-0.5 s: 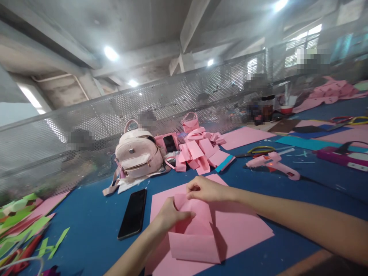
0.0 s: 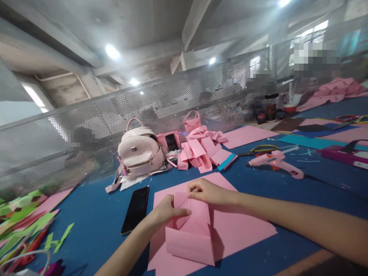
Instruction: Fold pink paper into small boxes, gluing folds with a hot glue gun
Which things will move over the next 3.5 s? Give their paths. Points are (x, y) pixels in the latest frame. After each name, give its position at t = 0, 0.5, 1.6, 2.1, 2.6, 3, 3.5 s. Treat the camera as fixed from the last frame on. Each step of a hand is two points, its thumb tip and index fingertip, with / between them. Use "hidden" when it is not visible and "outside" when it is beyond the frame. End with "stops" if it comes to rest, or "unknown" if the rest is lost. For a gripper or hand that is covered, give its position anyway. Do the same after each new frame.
partly folded pink paper box: (190, 228) (194, 226) (185, 186) (183, 212) (179, 219) stops
left hand: (192, 212)/(186, 209) (188, 217)/(180, 215) (170, 183)/(174, 180) (176, 192)/(179, 186) (175, 194)/(178, 188) stops
right hand: (188, 197)/(196, 199) (190, 202)/(198, 199) (190, 178)/(193, 182) (191, 182)/(192, 192) (186, 221)/(188, 211) (181, 227)/(186, 214) (183, 224)/(186, 222)

